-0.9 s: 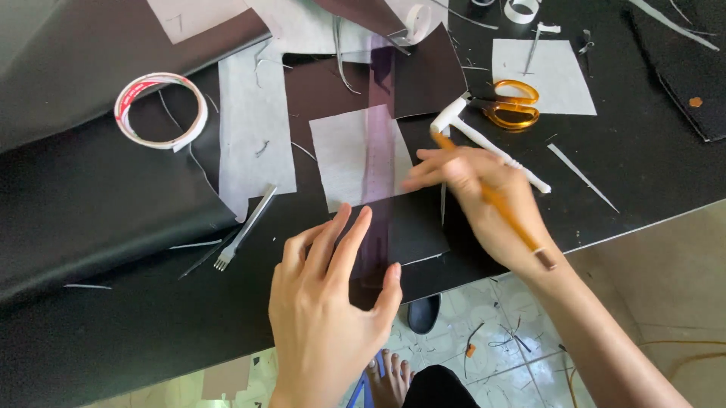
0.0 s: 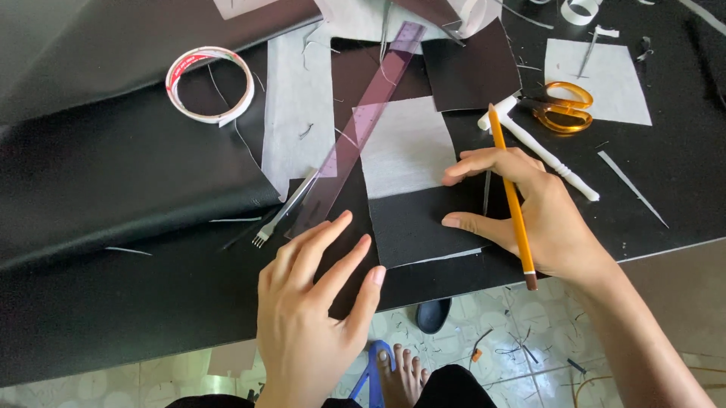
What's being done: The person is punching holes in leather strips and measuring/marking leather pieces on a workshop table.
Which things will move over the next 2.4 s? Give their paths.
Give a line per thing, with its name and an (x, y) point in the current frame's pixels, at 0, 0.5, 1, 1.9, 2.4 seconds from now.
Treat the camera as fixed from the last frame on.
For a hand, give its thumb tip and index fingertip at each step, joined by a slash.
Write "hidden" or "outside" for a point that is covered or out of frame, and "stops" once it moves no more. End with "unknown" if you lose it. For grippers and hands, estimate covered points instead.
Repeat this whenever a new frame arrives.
left hand: (379, 270)/(372, 244) (375, 273)/(378, 237) (380, 269)/(379, 241) (385, 266)/(374, 229) (419, 237)/(420, 229)

